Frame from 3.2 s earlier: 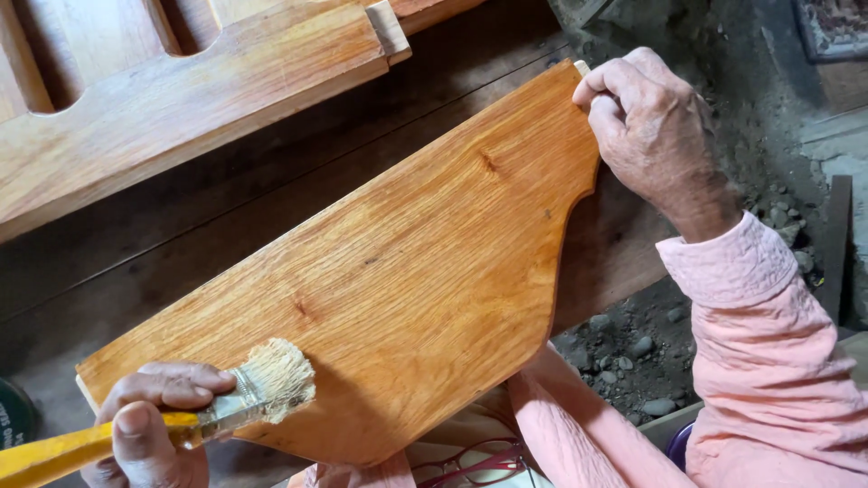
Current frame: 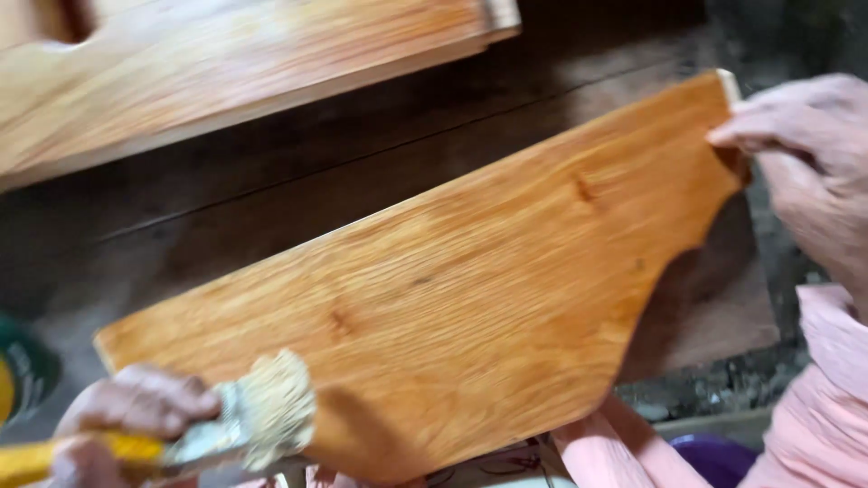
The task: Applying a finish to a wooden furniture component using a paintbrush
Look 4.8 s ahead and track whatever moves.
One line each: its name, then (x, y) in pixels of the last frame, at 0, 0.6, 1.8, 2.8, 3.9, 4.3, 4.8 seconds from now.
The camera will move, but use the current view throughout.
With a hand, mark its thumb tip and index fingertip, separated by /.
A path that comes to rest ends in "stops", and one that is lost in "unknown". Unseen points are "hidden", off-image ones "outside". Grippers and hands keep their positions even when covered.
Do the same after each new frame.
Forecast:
yellow-handled paintbrush: (129, 450) (460, 424) (37, 415) outside (566, 180) outside (655, 167)
curved wooden panel with end tenons: (454, 298) (372, 355) stops
left hand: (63, 460)/(179, 433) (471, 480)/(462, 385) (177, 430)/(61, 388) (186, 432)/(62, 387) (211, 443)/(85, 368) (208, 444)/(80, 364) (216, 444)/(79, 376)
right hand: (753, 131)/(716, 134) outside/(454, 321) outside/(25, 399) outside (571, 125)/(567, 159) outside (641, 122)/(660, 148)

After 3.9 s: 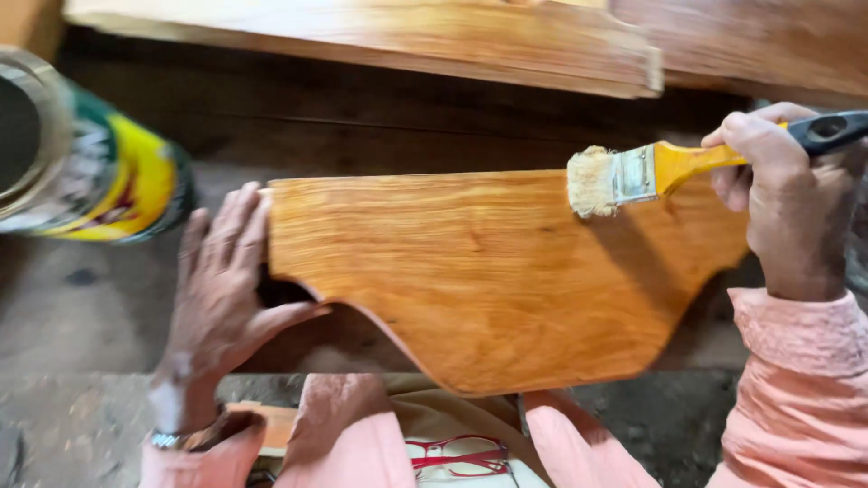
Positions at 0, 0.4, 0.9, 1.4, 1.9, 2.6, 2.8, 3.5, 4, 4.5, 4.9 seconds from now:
yellow-handled paintbrush: (712, 157) outside (728, 196) (439, 219) (221, 224) (680, 260) (806, 262) (644, 309) (478, 357) (372, 302) (656, 354)
left hand: (323, 310)/(263, 201) (320, 310)/(261, 196) (333, 310)/(264, 202) (325, 312)/(255, 208) (326, 302)/(242, 209) (311, 301)/(264, 213) (306, 296)/(259, 209) (316, 300)/(258, 210) (310, 308)/(257, 222) stops
right hand: (733, 120)/(716, 145) outside (727, 164)/(734, 184) (423, 176)/(444, 203) (198, 185)/(236, 212) (689, 218)/(664, 239) (829, 233)/(803, 242) unknown

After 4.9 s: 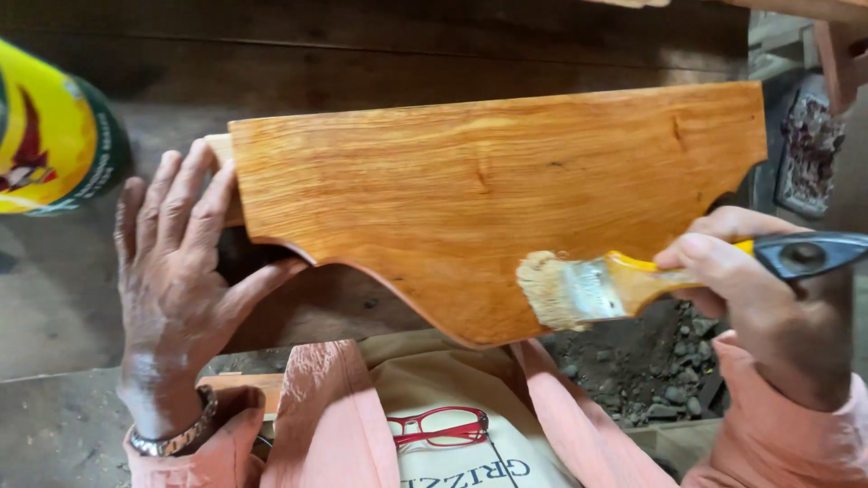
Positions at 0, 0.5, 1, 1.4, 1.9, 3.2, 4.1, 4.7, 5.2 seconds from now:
yellow-handled paintbrush: (685, 274) (821, 236) (740, 255) (627, 360) (425, 317) (800, 120) (222, 139) (785, 81) (834, 53)
left hand: (299, 260)/(228, 168) (299, 259)/(231, 166) (306, 256)/(233, 159) (305, 255)/(234, 164) (302, 256)/(225, 163) (297, 252)/(231, 164) (297, 246)/(198, 157) (291, 250)/(205, 152) (295, 249)/(208, 156)
right hand: (689, 235)/(669, 266) (844, 209)/(828, 224) (733, 249)/(730, 263) (611, 349)/(610, 371) (412, 300)/(424, 323) (810, 76)/(823, 111) (171, 81)/(244, 134) (812, 33)/(825, 63) (856, 16)/(854, 35)

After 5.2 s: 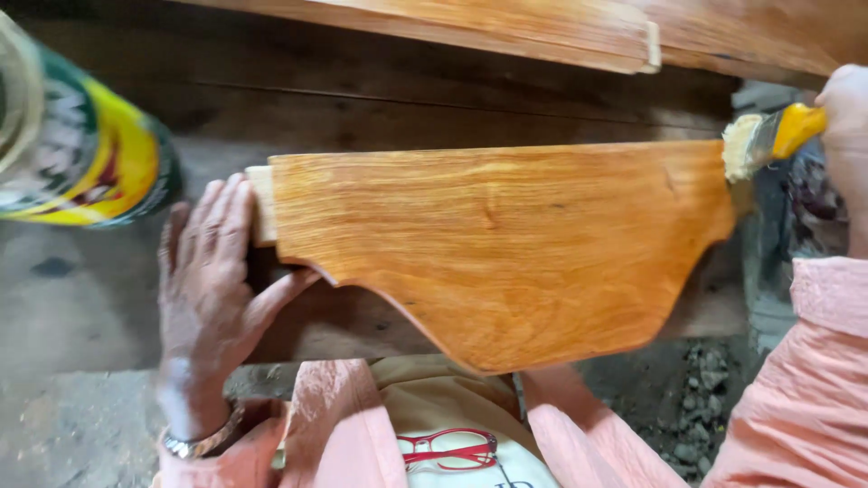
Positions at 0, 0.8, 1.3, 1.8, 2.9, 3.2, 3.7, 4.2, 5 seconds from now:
yellow-handled paintbrush: (807, 123) (250, 181) (422, 120) (790, 134) (289, 207) (329, 145) (728, 157) (806, 170) (289, 211)
left hand: (313, 275)/(245, 189) (310, 279)/(236, 200) (312, 282)/(239, 203) (327, 281)/(270, 184) (311, 289)/(232, 187) (320, 285)/(220, 179) (312, 289)/(247, 188) (303, 285)/(259, 185) (286, 278)/(219, 195)
right hand: (823, 93)/(823, 109) (216, 134)/(277, 171) (406, 72)/(414, 103) (852, 98)/(827, 120) (273, 216)/(314, 189) (316, 97)/(349, 130) (741, 107)/(731, 137) (814, 129)/(816, 150) (266, 225)/(285, 194)

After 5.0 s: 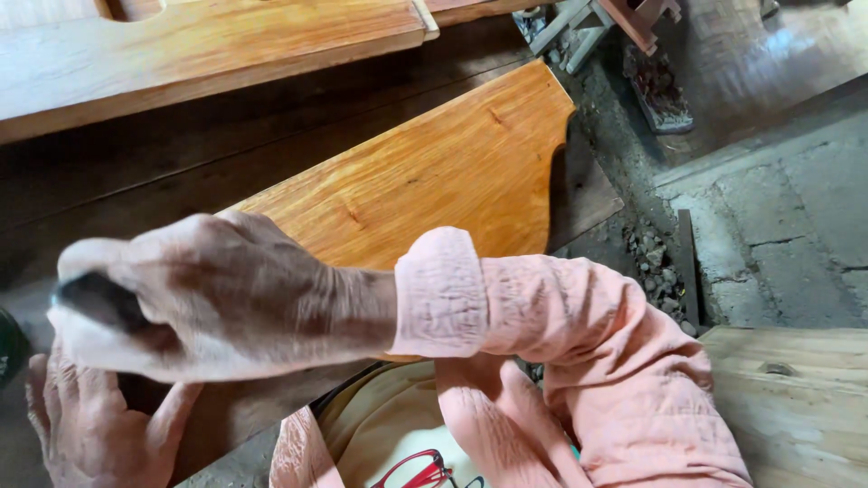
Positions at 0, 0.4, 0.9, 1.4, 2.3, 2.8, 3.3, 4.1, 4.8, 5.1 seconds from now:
yellow-handled paintbrush: (102, 305) (307, 148) (641, 62) (629, 64) hidden hidden hidden (600, 76) (594, 74) (592, 70)
curved wooden panel with end tenons: (387, 224) (387, 224) (387, 224) (403, 213) (405, 224) (441, 199) (424, 254) (426, 246) (404, 243) (401, 236)
left hand: (199, 370)/(83, 327) (208, 364)/(78, 306) (227, 372)/(107, 278) (241, 372)/(126, 251) (282, 366)/(163, 265) (301, 388)/(181, 290) (287, 390)/(170, 332) (290, 405)/(172, 343) (255, 404)/(115, 319) (237, 389)/(148, 310)
right hand: (74, 328)/(93, 292) (285, 105)/(308, 128) (669, 31)/(658, 51) (673, 68)/(642, 62) (581, 117)/(570, 121) unknown

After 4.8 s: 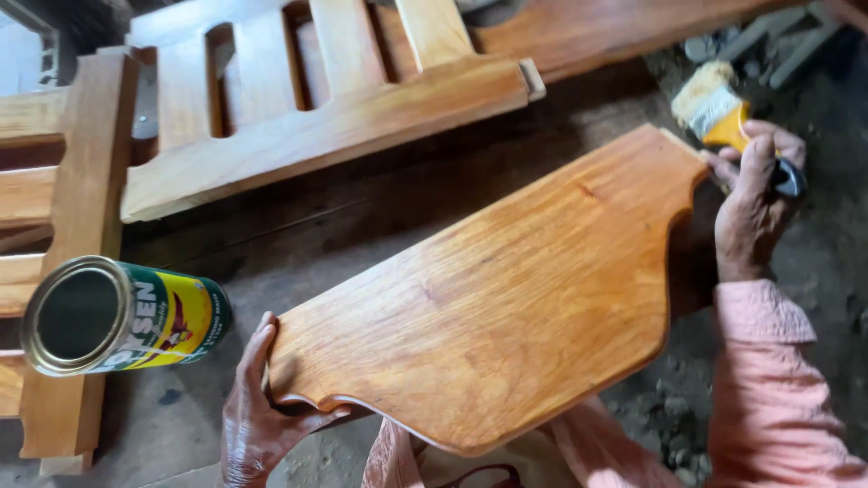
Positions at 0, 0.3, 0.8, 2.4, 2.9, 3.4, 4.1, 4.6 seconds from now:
yellow-handled paintbrush: (739, 133) (737, 128) (748, 106) hidden hidden (361, 306) (536, 231) (757, 167)
curved wooden panel with end tenons: (488, 298) (493, 287) (488, 252) (433, 177) (436, 184) (429, 180) (443, 176) (440, 176)
left hand: (344, 413)/(269, 328) (335, 396)/(287, 324) (316, 349)/(276, 290) (264, 231)/(247, 226) (241, 244)/(222, 221) (204, 242)/(232, 254) (222, 232)/(249, 235) (200, 238)/(240, 230)
right hand: (768, 142)/(753, 133) (776, 133)/(756, 123) (783, 109)/(768, 102) unknown

